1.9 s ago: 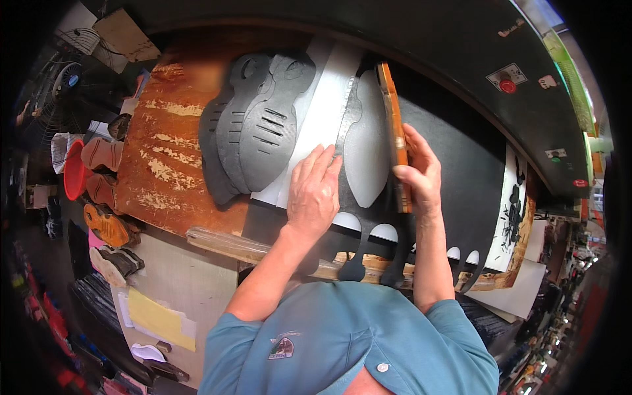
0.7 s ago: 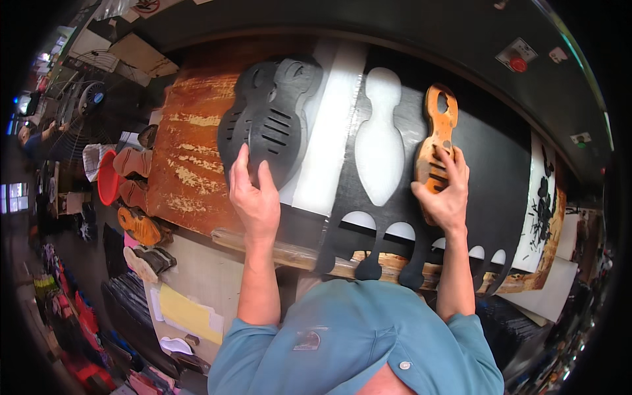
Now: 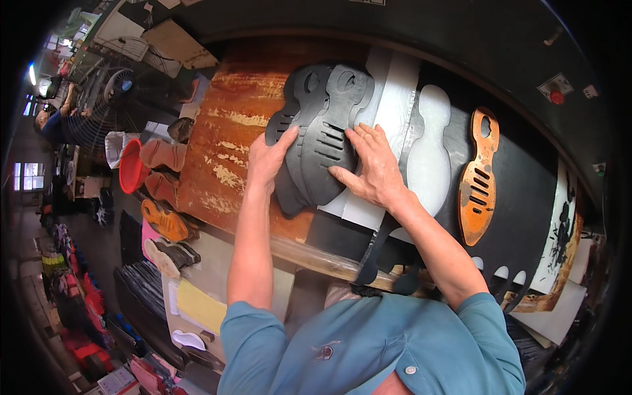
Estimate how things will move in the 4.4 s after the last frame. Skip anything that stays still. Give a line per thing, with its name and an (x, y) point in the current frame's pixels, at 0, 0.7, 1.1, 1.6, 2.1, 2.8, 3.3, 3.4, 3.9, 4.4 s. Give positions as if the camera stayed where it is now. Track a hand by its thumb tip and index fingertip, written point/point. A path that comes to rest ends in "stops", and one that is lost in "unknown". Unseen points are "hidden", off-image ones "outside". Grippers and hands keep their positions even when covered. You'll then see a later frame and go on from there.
stack of black cut soles: (314, 136) (320, 136) (316, 135) (265, 126) (246, 134) (253, 152) (248, 157) (244, 155) (232, 167) (233, 169)
black slotted sole piece: (331, 136) (321, 137) (324, 136) (281, 130) hidden hidden hidden hidden hidden hidden
left hand: (296, 129)/(291, 130) (310, 148)/(285, 126) (314, 150)/(289, 122) (276, 156)/(250, 114) (248, 180)/(220, 135) (254, 187)/(235, 145) (245, 191)/(220, 147) (245, 188)/(220, 144) (245, 193)/(220, 149) (236, 203)/(201, 162)
right hand: (335, 170)/(350, 130) (325, 175)/(338, 129) (331, 172)/(343, 129) (286, 178)/(311, 129) (314, 174)/(318, 116) (309, 149)/(287, 108) (291, 174)/(299, 93) (286, 182)/(293, 100) (276, 168)/(252, 137) (290, 167)/(265, 105)

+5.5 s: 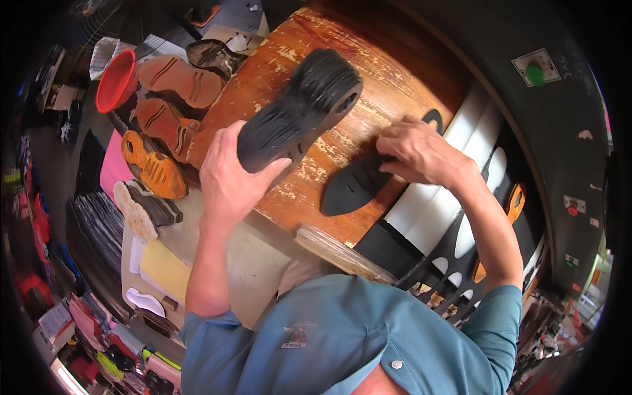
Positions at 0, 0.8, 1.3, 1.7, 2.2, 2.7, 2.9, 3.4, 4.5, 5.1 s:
stack of black cut soles: (294, 117) (295, 118) (311, 134) (300, 147) (302, 147) (297, 147) (302, 149) (309, 159) (273, 302) (215, 285)
left hand: (281, 160)/(244, 120) (277, 180)/(252, 120) (290, 181)/(263, 123) (270, 186)/(238, 132) (279, 196)/(238, 134) (279, 201)/(224, 148) (278, 197)/(239, 153) (288, 187)/(250, 143) (247, 298)/(239, 279) (187, 264)/(176, 265)
right hand: (388, 171)/(386, 154) (333, 126)/(341, 94) (364, 76)/(350, 75) (365, 106)/(362, 99) (361, 118)/(359, 90) (366, 157)/(368, 85) (365, 169)/(373, 102) (375, 166)/(374, 122) (304, 302)/(302, 267) (255, 299)/(254, 277)

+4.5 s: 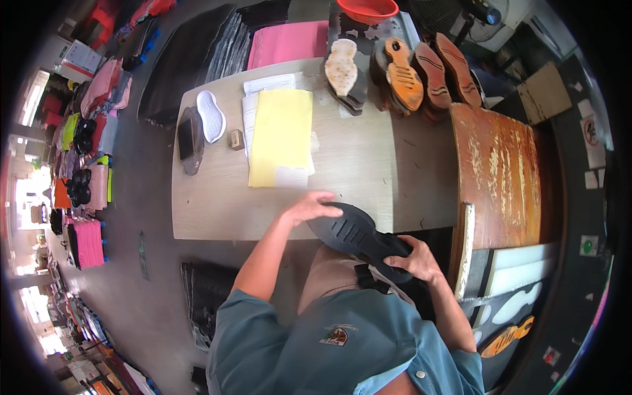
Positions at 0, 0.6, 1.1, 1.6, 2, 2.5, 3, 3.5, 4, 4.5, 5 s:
orange sole-shaped cutting die: (508, 337) (508, 337) (508, 337) (508, 337) (503, 333) (507, 339) outside outside (496, 364) (511, 330) (503, 333)
stack of black cut soles: (357, 237) (300, 178) (295, 178) (331, 191) stops
black rubber sheet with cutouts: (513, 346) (513, 346) (513, 346) (513, 346) (513, 346) (513, 346) (513, 346) (513, 346) (513, 346) (513, 346) (488, 363)
worn wooden sliding press table: (509, 291) (509, 291) (509, 291) (509, 291) (509, 291) (509, 291) (509, 291) (509, 291) (509, 291) (509, 291) (481, 337)
left hand: (339, 213)/(334, 196) (294, 141)/(279, 131) (285, 137)/(269, 128) (482, 270)/(495, 264) (494, 303)/(505, 297) (491, 311)/(501, 307) (492, 300)/(503, 300) (496, 297)/(505, 298) (494, 306)/(504, 306) (491, 310)/(501, 310) (447, 338)/(449, 340)
right hand: (387, 261)/(400, 239) (314, 225)/(330, 211) (376, 240)/(380, 233) (486, 341)/(498, 345) (479, 333)/(496, 344) (489, 345)/(499, 345) outside outside (472, 369)/(485, 371) (488, 330)/(503, 334) (477, 357)/(484, 358)

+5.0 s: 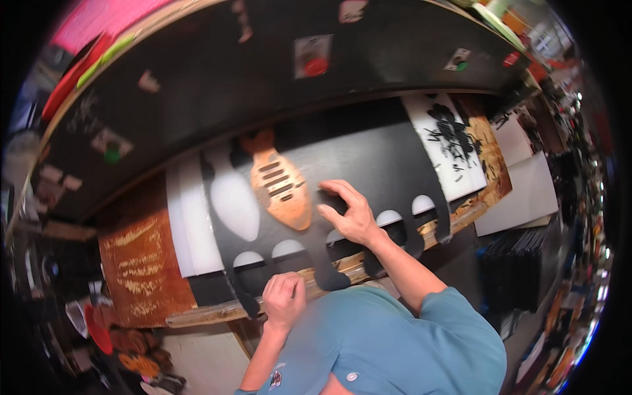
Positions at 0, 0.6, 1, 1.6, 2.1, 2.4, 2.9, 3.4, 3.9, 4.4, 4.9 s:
orange sole-shaped cutting die: (276, 180) hidden hidden hidden (291, 262) (306, 277) (343, 304) (361, 283) (356, 270) (359, 283) (369, 319)
black slotted sole piece: hidden hidden hidden hidden hidden hidden (336, 306) (208, 312) (189, 331) outside outside
black rubber sheet with cutouts: (326, 183) (346, 226) (343, 237) (324, 241) (347, 265) (347, 265) (347, 265) (347, 265) (347, 265) (356, 300) (372, 298)
worn wooden sliding press table: (301, 197) (329, 241) (325, 254) (312, 252) (308, 303) (308, 303) (308, 303) (308, 303) (308, 303) (334, 305) (354, 306)
left hand: (300, 280)/(299, 282) (290, 266)/(282, 276) (290, 264)/(283, 273) (296, 276)/(289, 287) (282, 300)/(278, 290) (299, 320)/(296, 313) (343, 332)/(337, 316) (212, 357)/(206, 350) (212, 356)/(200, 351) (344, 357)/(345, 358) (334, 349)/(333, 355)
right hand: (324, 203)/(326, 183) (485, 129)/(476, 133) (406, 213)/(411, 219) (413, 214)/(413, 220) (298, 289)/(301, 251) (321, 314)/(315, 277) (365, 327)/(348, 290) (378, 320)/(373, 280) (361, 303)/(364, 276) (357, 304)/(362, 283) (506, 262)/(496, 263)

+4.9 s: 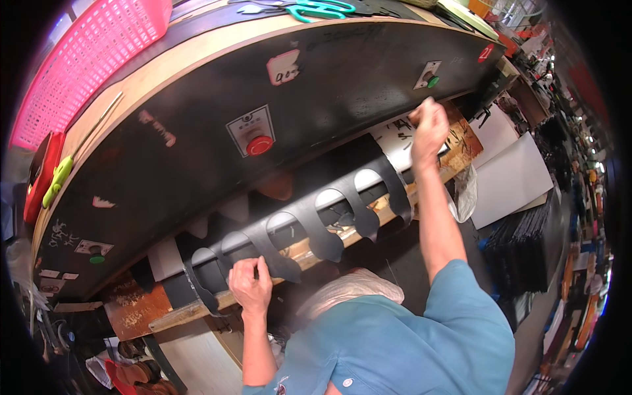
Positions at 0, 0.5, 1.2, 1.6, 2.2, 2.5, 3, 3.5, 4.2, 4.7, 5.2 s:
orange sole-shaped cutting die: (276, 186) (276, 186) (276, 186) (276, 186) (308, 242) (328, 266) (344, 260) (345, 236) (376, 262) (423, 312) (423, 312)
black slotted sole piece: hidden hidden hidden hidden hidden hidden (258, 265) (157, 324) (153, 338) stops
black rubber sheet with cutouts: (301, 202) (292, 198) (289, 201) (293, 249) (307, 281) (307, 281) (307, 281) (307, 281) (327, 298) (343, 292) (347, 301)
worn wooden sliding press table: (286, 217) (280, 220) (285, 223) (286, 258) (295, 286) (295, 286) (295, 286) (295, 286) (318, 295) (332, 292) (340, 301)
left hand: (260, 258)/(257, 263) (236, 226)/(230, 229) (243, 232)/(238, 241) (267, 284)/(267, 276) (314, 299)/(298, 285) (356, 302)/(328, 278) (253, 320)/(259, 314) (166, 360)/(152, 358) (330, 354)/(332, 352) (332, 341)/(334, 343) (362, 318)/(355, 315)
right hand: (421, 101)/(412, 111) (383, 145)/(386, 151) (380, 164)/(384, 166) (351, 219)/(353, 191) (333, 283)/(321, 240) (356, 288)/(339, 248) (378, 271)/(350, 239) (364, 271)/(356, 236) (366, 272)/(376, 230) (499, 170)/(491, 171) (447, 237)/(447, 239)

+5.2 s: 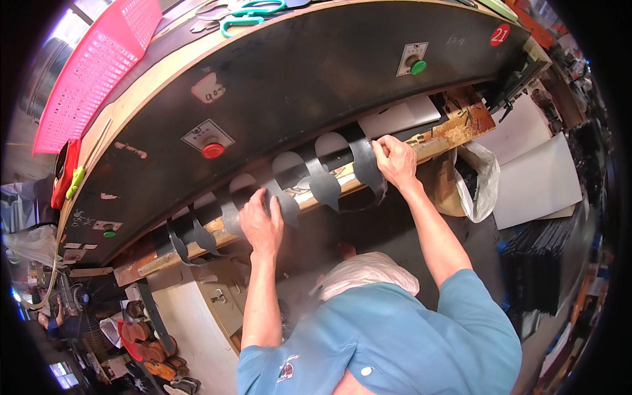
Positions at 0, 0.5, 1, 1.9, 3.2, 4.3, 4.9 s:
orange sole-shaped cutting die: (284, 163) (284, 163) (284, 163) (284, 237) (351, 234) (314, 211) (323, 228)
black slotted sole piece: hidden hidden hidden hidden (187, 270) (153, 278) (153, 278)
black rubber sheet with cutouts: (272, 188) (272, 191) (281, 211) (270, 263) stops
worn wooden sliding press table: (276, 197) (280, 200) (286, 220) (275, 264) stops
left hand: (275, 199)/(264, 190) (270, 202)/(261, 193) (295, 265)/(287, 251) (285, 236)/(283, 222) (173, 275)/(171, 266) (188, 266)/(181, 258) (237, 311)/(239, 307)
right hand: (377, 145)/(380, 149) (372, 149)/(375, 152) (357, 163)/(357, 144) (307, 264)/(310, 225) (399, 258)/(388, 196) (340, 240)/(346, 205) (361, 251)/(371, 227)

